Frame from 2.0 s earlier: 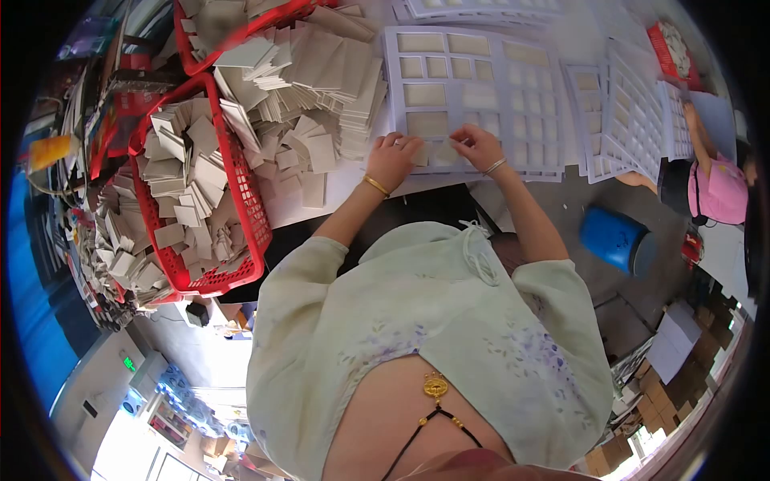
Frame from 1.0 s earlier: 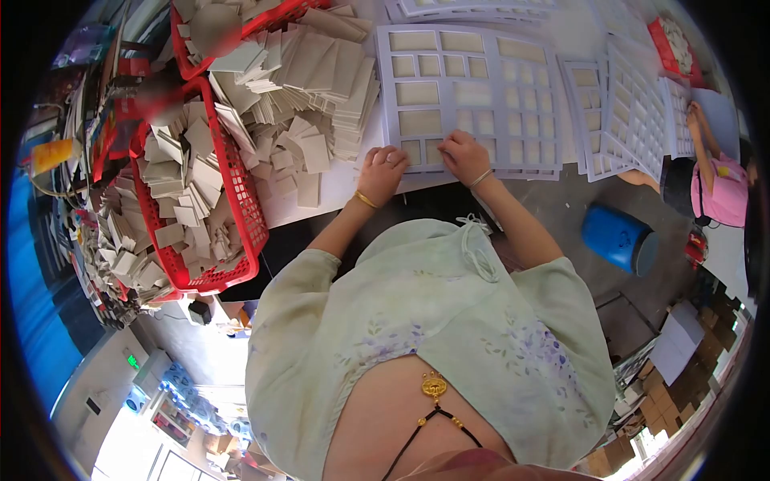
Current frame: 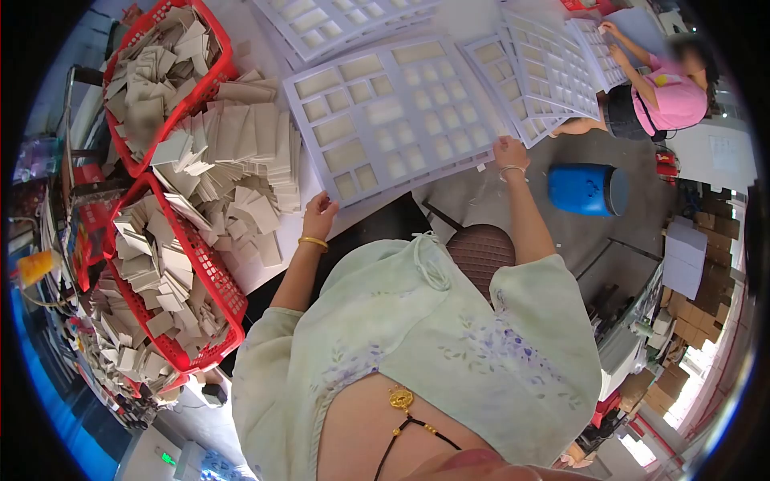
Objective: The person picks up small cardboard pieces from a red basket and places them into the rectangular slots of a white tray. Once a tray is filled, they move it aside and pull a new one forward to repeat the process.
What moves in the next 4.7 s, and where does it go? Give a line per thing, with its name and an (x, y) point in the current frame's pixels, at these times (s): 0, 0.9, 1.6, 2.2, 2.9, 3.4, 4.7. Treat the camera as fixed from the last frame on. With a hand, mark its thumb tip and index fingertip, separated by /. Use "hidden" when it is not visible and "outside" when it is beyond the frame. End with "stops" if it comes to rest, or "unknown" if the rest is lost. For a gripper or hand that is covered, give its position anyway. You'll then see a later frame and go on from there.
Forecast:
white slotted tray: (395, 117) (399, 102) (474, 93) (544, 65) (544, 57) stops
small cardboard piece: (345, 186) (330, 169) (468, 182) hidden hidden hidden hidden
small cardboard piece: (366, 178) (356, 159) (488, 164) hidden hidden hidden hidden
rectangular cardboard piece: hidden hidden hidden hidden hidden (180, 86) (368, 68)
left hand: (335, 203)/(327, 192) (319, 189)/(326, 184) (369, 198)/(371, 192) (345, 174)/(341, 170) (289, 240)/(280, 233) (262, 247)/(254, 240) (302, 99)/(295, 91)
right hand: (493, 143)/(499, 140) (519, 120)/(517, 126) (548, 132)/(546, 130) (542, 71)/(550, 73) (187, 83)/(179, 72) (189, 82)/(179, 73) (391, 69)/(381, 53)

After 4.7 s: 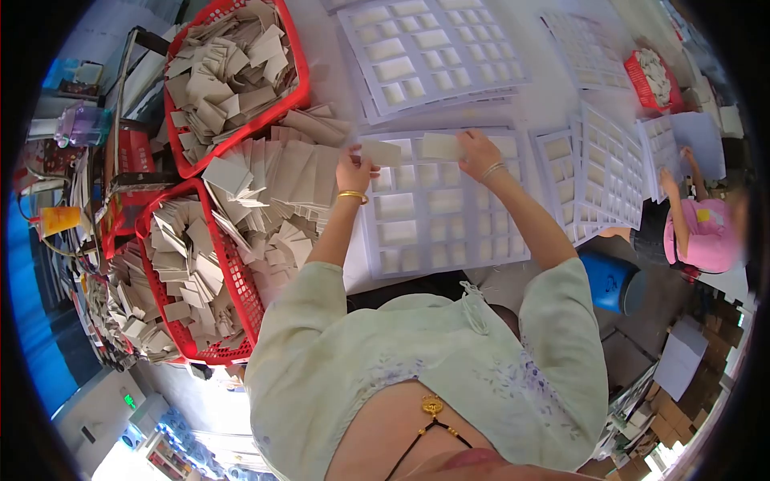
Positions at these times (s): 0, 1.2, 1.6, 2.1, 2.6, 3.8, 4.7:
long cardboard strip: hidden hidden (333, 126) (398, 112) (497, 145) (491, 146) hidden
left hand: (369, 159)/(364, 147) (390, 172)/(389, 157) (367, 216)/(364, 197) (367, 238)/(362, 219) unknown
right hand: (463, 156)/(458, 136) (446, 165)/(442, 158) (349, 121)/(350, 113) (430, 105)/(430, 101) (518, 135)/(517, 133) (514, 147)/(514, 137) (338, 207)/(344, 201)

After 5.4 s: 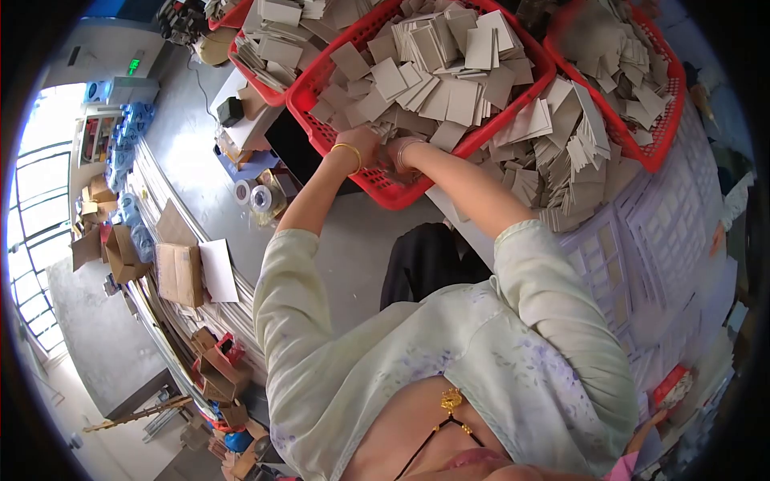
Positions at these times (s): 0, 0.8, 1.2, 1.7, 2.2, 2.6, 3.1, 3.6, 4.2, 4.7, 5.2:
small square cardboard piece: hidden hidden (406, 124) (594, 246) (589, 245) (592, 248) hidden hidden hidden hidden hidden
small square cardboard piece: hidden hidden (470, 150) (603, 284) (598, 267) (598, 264) hidden hidden hidden hidden hidden
small square cardboard piece: hidden hidden hidden hidden hidden hidden hidden hidden hidden (480, 109) (603, 273)
small square cardboard piece: hidden hidden hidden hidden hidden hidden hidden hidden hidden (536, 201) (608, 293)
left hand: (370, 161)/(370, 153) (374, 145)/(376, 139) (402, 118)/(399, 112) (600, 241)/(603, 240) (600, 249)/(600, 249) (604, 249)/(604, 249) (586, 256)/(593, 258) (368, 90)/(366, 87) (325, 115)/(319, 103) (476, 111)/(477, 97) (609, 268)/(612, 267)
right hand: (410, 179)/(403, 168) (397, 165)/(389, 152) (473, 156)/(478, 135) (603, 276)/(610, 273) (605, 268)/(605, 261) (603, 262)/(603, 259) (598, 267)/(596, 272) (583, 232)/(584, 230) (380, 156)/(372, 149) (544, 212)/(552, 208) (614, 300)/(617, 297)

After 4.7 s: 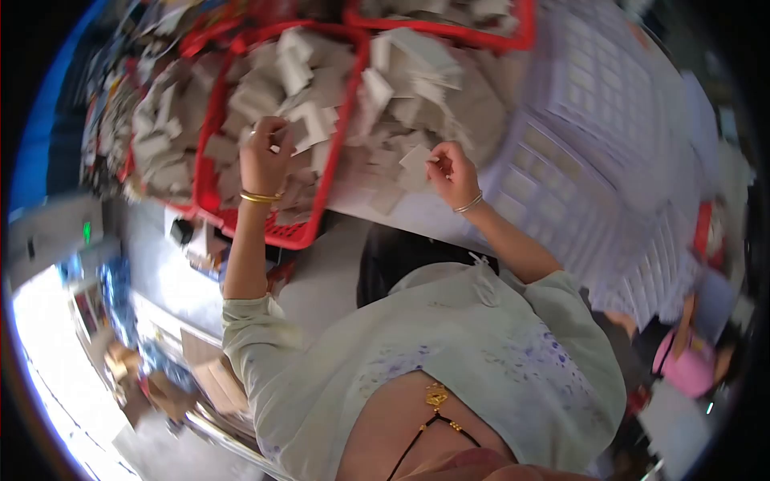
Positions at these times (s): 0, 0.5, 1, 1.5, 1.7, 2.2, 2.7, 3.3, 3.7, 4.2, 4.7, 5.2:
small square cardboard piece: (292, 132) (554, 175) (555, 181) stops
small square cardboard piece: (416, 161) (576, 188) (568, 192) stops
wide cardboard piece: hidden hidden hidden hidden hidden (397, 197) (386, 196) (429, 185) (519, 213) stops
wide cardboard piece: hidden hidden hidden hidden hidden hidden (414, 169) (461, 187) (567, 211) (521, 187) stops
left hand: (292, 135)/(286, 124) (556, 166)/(558, 163) (557, 171)/(558, 171) (548, 184)/(556, 184) (542, 189)/(547, 185) (479, 206)/(485, 199) (386, 208)/(373, 195) (408, 188)/(406, 180) (508, 199)/(510, 196) (495, 198)/(498, 193) (493, 204)/(498, 204) (485, 215)/(497, 214)
right hand: (429, 165)/(434, 157) (585, 192)/(586, 187) (576, 193)/(576, 188) (579, 191)/(580, 192) (577, 198)/(573, 195) (538, 182)/(539, 167) (421, 173)/(417, 158) (476, 189)/(480, 178) (575, 227)/(582, 220) (540, 196)/(541, 188) (532, 188)/(533, 179) (540, 198)/(538, 194)

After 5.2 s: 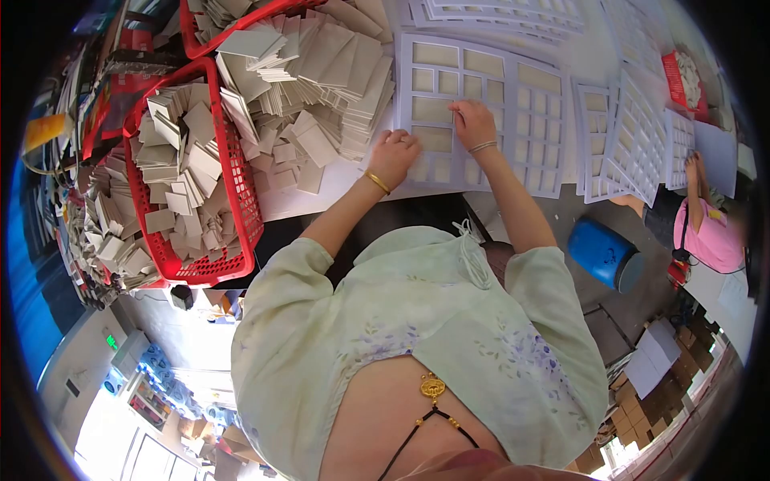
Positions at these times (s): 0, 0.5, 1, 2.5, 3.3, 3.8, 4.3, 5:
white slotted tray: (484, 113) (484, 113) (484, 113) (484, 113) (484, 113) (486, 119) (515, 127) (632, 149)
small square cardboard piece: (422, 79) (422, 79) (422, 79) (422, 79) (422, 79) (421, 78) (437, 87) hidden
wide cardboard piece: (432, 138) (429, 140) hidden (432, 140) (432, 140) (430, 138) (459, 148) hidden
wide cardboard piece: (432, 109) (430, 109) (433, 109) (433, 109) (433, 109) (431, 109) (452, 117) hidden
small cardboard piece: hidden hidden hidden (421, 168) (421, 167) (417, 167) (450, 180) hidden
small cardboard piece: hidden hidden hidden (446, 171) (442, 169) (441, 169) (477, 180) hidden
left hand: (405, 157)/(418, 150) (408, 153)/(420, 147) (285, 182)/(270, 179) (421, 157)/(420, 154) (412, 175)/(422, 167) (400, 183)/(395, 166) (410, 180)/(417, 167) (407, 170)/(408, 152)
right hand: (458, 112)/(453, 109) (450, 121)/(442, 113) (355, 132)/(349, 123) (451, 165)/(450, 160) (458, 182)/(449, 170) (491, 192)/(486, 193) (540, 189)/(543, 184) (637, 198)/(636, 207)

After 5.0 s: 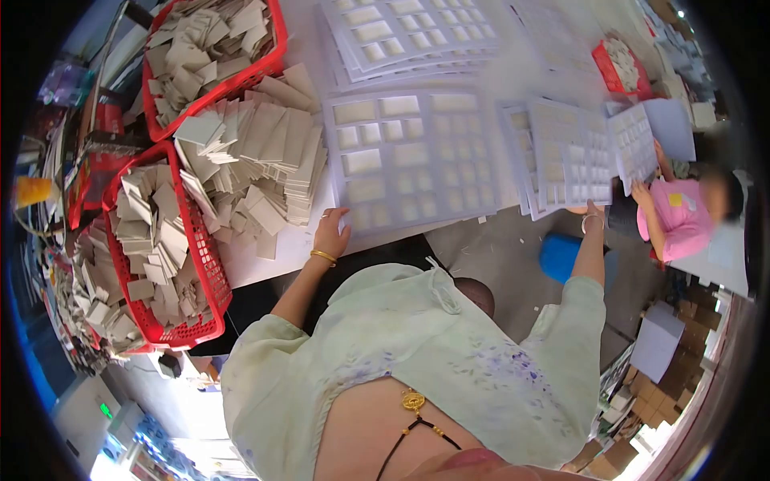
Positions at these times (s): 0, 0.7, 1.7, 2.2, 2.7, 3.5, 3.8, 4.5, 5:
rectangular cardboard piece: hidden hidden (247, 40) (384, 39) (399, 106) stops
long cardboard strip: hidden hidden hidden hidden (282, 93) (282, 93) (282, 93) (409, 77) (456, 99)
left hand: (347, 227)/(345, 211) (320, 239)/(315, 224) (247, 251)/(244, 242) (272, 191)/(274, 183) (337, 215)/(337, 203) (326, 224)/(325, 212) (314, 226)/(313, 215) (327, 234)/(326, 223) (395, 178)/(399, 168)
right hand: (587, 199)/(589, 208) (352, 94)/(360, 94) (249, 26)/(252, 26) (406, 39)/(408, 23) (416, 107)/(417, 94) (417, 114)/(408, 110) (373, 100)/(369, 97) (437, 72)/(441, 71) (474, 98)/(475, 97)

